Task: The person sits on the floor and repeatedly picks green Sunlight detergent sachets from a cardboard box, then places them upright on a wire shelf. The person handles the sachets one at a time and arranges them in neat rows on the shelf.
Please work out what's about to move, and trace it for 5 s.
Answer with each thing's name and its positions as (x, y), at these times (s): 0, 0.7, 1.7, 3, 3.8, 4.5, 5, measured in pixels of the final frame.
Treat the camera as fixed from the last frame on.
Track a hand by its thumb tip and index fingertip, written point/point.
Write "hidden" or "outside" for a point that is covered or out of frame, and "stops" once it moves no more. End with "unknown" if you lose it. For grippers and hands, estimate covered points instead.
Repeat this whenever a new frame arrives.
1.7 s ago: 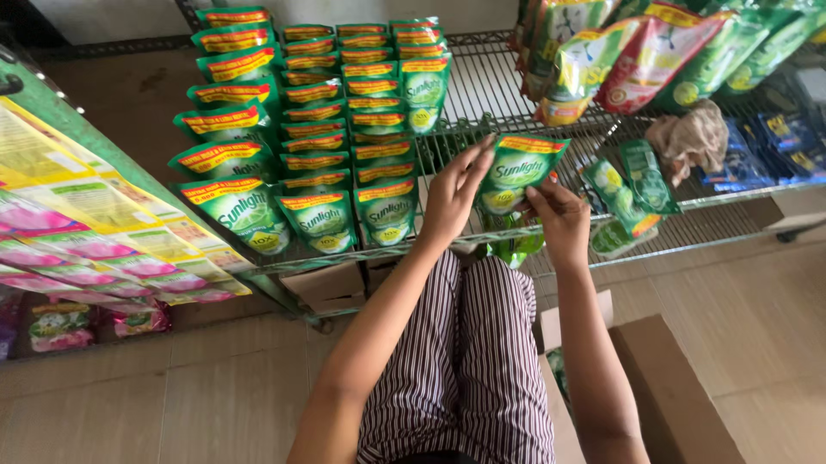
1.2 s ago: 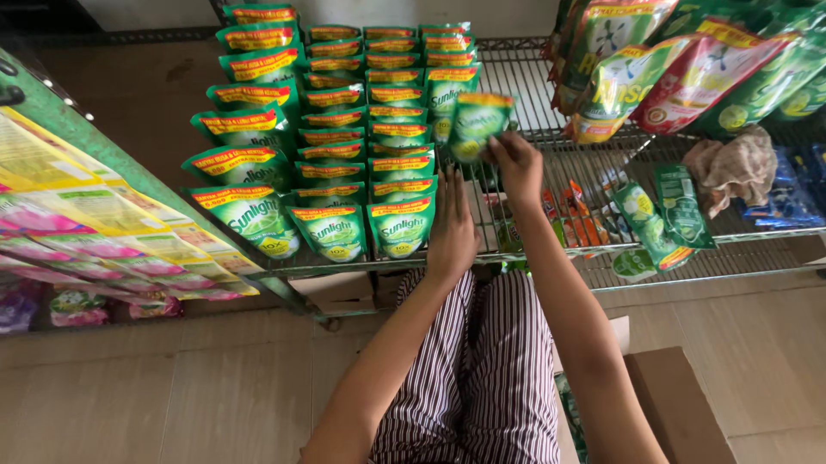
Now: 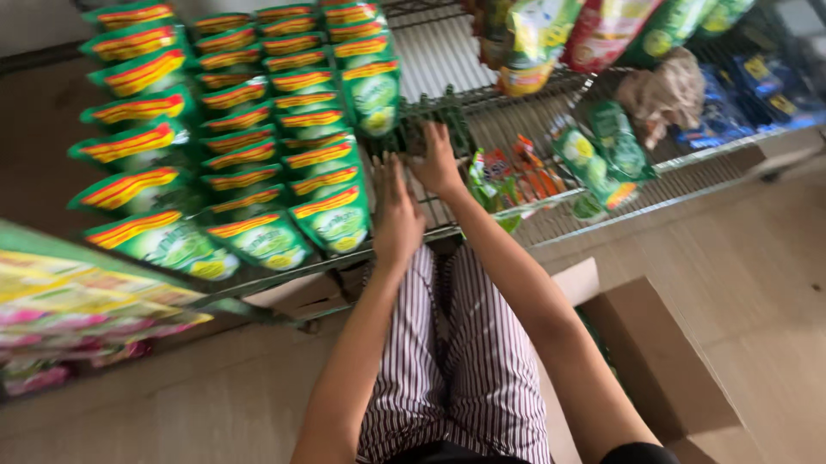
green Sunlight sachet: (590, 168) (575, 151) (479, 158) (464, 217) (489, 186) (475, 180) (411, 122)
left hand: (410, 197)/(391, 155) (428, 190)/(418, 166) (444, 214)/(462, 196) (464, 258)/(473, 272) (457, 189)/(468, 179) (438, 186)/(446, 171) (394, 198)/(367, 164)
right hand: (404, 153)/(416, 117) (558, 174)/(581, 146) (520, 188)/(503, 172) (512, 246)/(509, 235) (514, 237)/(526, 208) (496, 192)/(490, 185) (434, 132)/(429, 128)

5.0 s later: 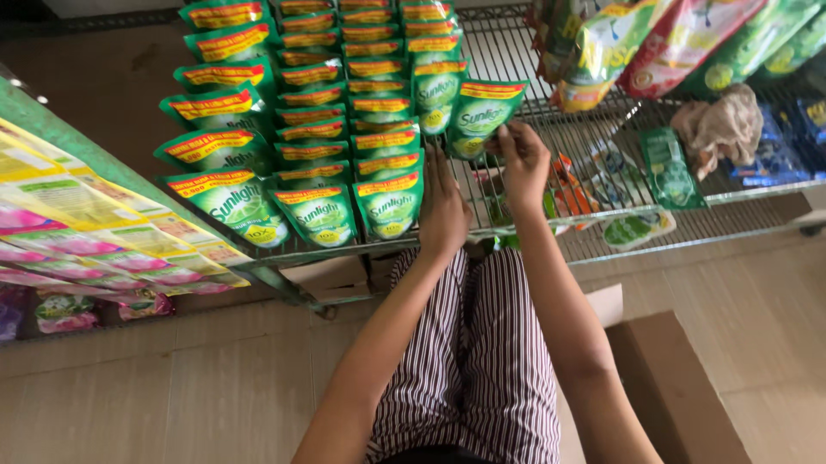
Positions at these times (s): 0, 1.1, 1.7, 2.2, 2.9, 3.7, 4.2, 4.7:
green Sunlight sachet: (483, 117) (440, 105) (439, 98) stops
green Sunlight sachet: (670, 168) (670, 168) (670, 168) (670, 168) (685, 153) (531, 182) (509, 187) (497, 195)
left hand: (455, 187)/(435, 151) (455, 185)/(437, 153) (459, 182)/(443, 151) (474, 182)/(473, 145) (481, 183)/(476, 147) (491, 205)/(493, 192) (480, 218)/(480, 221) (495, 232)/(499, 236)
right hand: (503, 129)/(498, 125) (458, 118)/(455, 113) (461, 119)/(458, 111) (519, 163)/(527, 146) (700, 182)/(693, 167) (541, 149)/(540, 125) (539, 170)/(554, 145) (524, 233)/(530, 214)

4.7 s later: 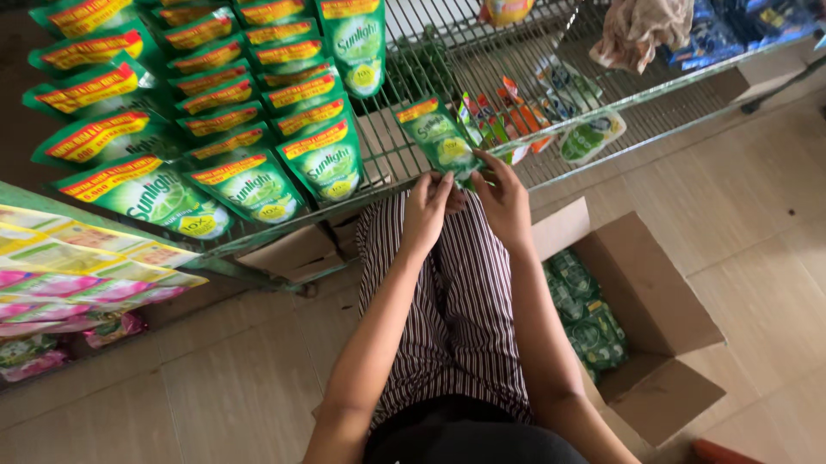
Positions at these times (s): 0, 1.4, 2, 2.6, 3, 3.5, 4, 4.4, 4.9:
green Sunlight sachet: (440, 139) (460, 181) (466, 195) (496, 170) (496, 183) (466, 124) (372, 67) (365, 79) (363, 65)
left hand: (448, 179)/(453, 183) (423, 182)/(438, 181) (409, 169)/(426, 156) (497, 153)/(505, 152) (501, 169)/(513, 157) (419, 130)/(374, 87) (402, 133)/(346, 103) (387, 131)/(343, 101) (389, 124)/(344, 96)
right hand: (476, 174)/(479, 154) (510, 198)/(504, 187) (531, 222)/(523, 212) (512, 206)/(521, 177) (502, 206)/(496, 193) (478, 144)/(471, 142) (391, 80)/(386, 78) (381, 90)/(380, 86) (381, 87)/(383, 84)

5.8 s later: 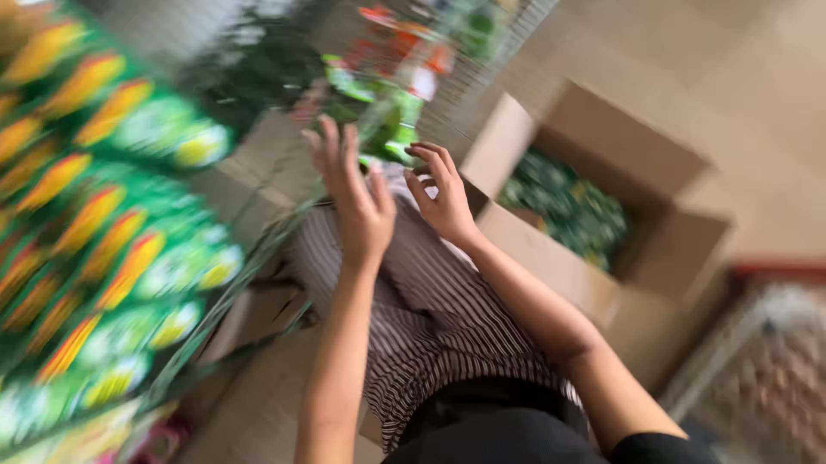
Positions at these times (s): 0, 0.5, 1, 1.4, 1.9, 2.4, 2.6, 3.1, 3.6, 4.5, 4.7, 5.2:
green Sunlight sachet: hidden hidden hidden (579, 212) (553, 190) (555, 178) (538, 176) (380, 59) (288, 173) (270, 287) (262, 299) (292, 256)
green Sunlight sachet: hidden hidden hidden hidden hidden hidden hidden hidden (344, 123) (267, 181) stops
green Sunlight sachet: hidden hidden hidden hidden hidden hidden hidden hidden (375, 122) (323, 145) stops
left hand: (375, 163)/(347, 129) (568, 202)/(569, 164) (561, 155)/(559, 138) (551, 148)/(551, 138) (557, 142)/(560, 134) (530, 163)/(535, 150) (507, 182)/(509, 152) (297, 234)/(276, 211) (327, 250)/(305, 227) (315, 339)/(330, 301) (296, 343)/(327, 300) (327, 291)/(342, 270)
right hand: (409, 176)/(411, 148) (587, 232)/(611, 222) (582, 222)/(616, 222) (576, 213)/(579, 215) (562, 173)/(574, 178) (563, 178)/(569, 179) (555, 174)/(557, 160) (425, 19)/(410, 5) (386, 177)/(369, 162) (381, 324)/(368, 287) (369, 347)/(349, 302) (364, 251)/(357, 237)

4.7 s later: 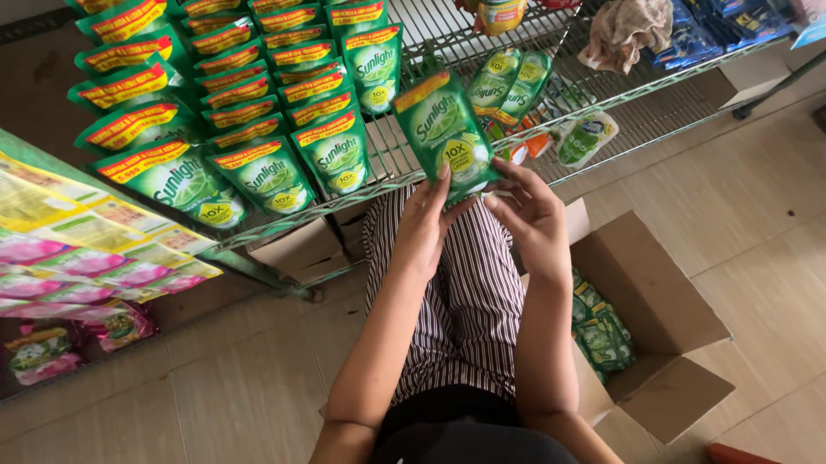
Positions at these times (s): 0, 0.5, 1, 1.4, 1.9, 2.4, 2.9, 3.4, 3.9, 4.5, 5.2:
green Sunlight sachet: (445, 133) (431, 152) (432, 159) (438, 164) (446, 169) (451, 169) (453, 168) (459, 189) (488, 138) (491, 141) (462, 135)
left hand: (444, 174)/(465, 171) (441, 187)/(451, 187) (441, 197)/(451, 212) (439, 199)/(455, 209) (427, 179)/(437, 177) (436, 182)/(444, 175) (472, 201)/(462, 192) (408, 164)/(421, 161) (465, 103)/(469, 94) (496, 106)/(499, 95) (453, 98)/(454, 89)
right hand: (488, 203)/(498, 164) (480, 178)/(479, 168) (482, 178)/(483, 172) (487, 179)/(487, 172) (491, 181)/(495, 174) (492, 181)/(499, 174) (491, 186)/(501, 180) (502, 216)/(515, 196) (506, 188)/(527, 154) (518, 143)/(524, 128) (487, 134)/(482, 132)

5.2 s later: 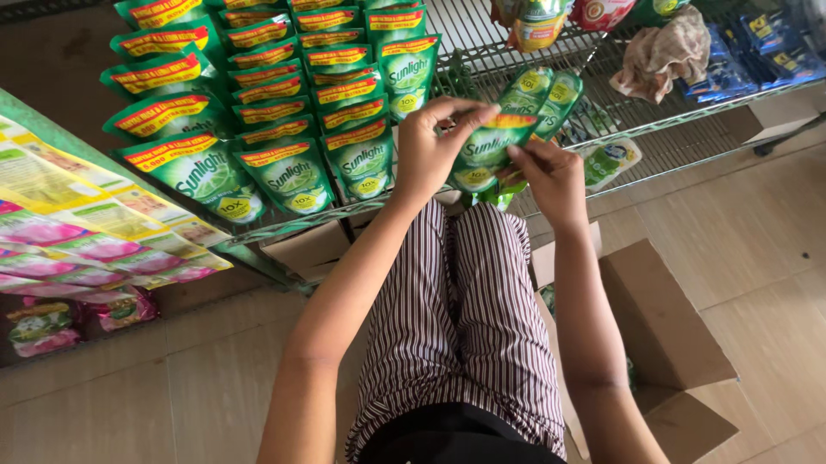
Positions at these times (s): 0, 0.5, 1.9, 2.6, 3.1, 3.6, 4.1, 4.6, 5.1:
green Sunlight sachet: (489, 151) (425, 99) (413, 82) stops
green Sunlight sachet: (524, 93) (524, 93) (524, 93) (544, 97) (497, 107) (469, 151) (461, 155) (453, 162) (462, 167)
left hand: (486, 114)/(487, 105) (386, 103)/(408, 59) (489, 145)/(506, 112) (498, 150)/(480, 109) (493, 162)/(482, 151) (469, 176)/(477, 177) (458, 189)/(470, 213) (467, 196)/(475, 222) (471, 209)/(476, 237)
right hand: (512, 151)/(507, 149) (448, 96)/(443, 101) (498, 135)/(507, 114) (551, 80)/(552, 71) (517, 123)/(518, 112) (497, 189)/(504, 164) (494, 198)/(494, 185) (496, 193)/(496, 183) (509, 189)/(511, 180)

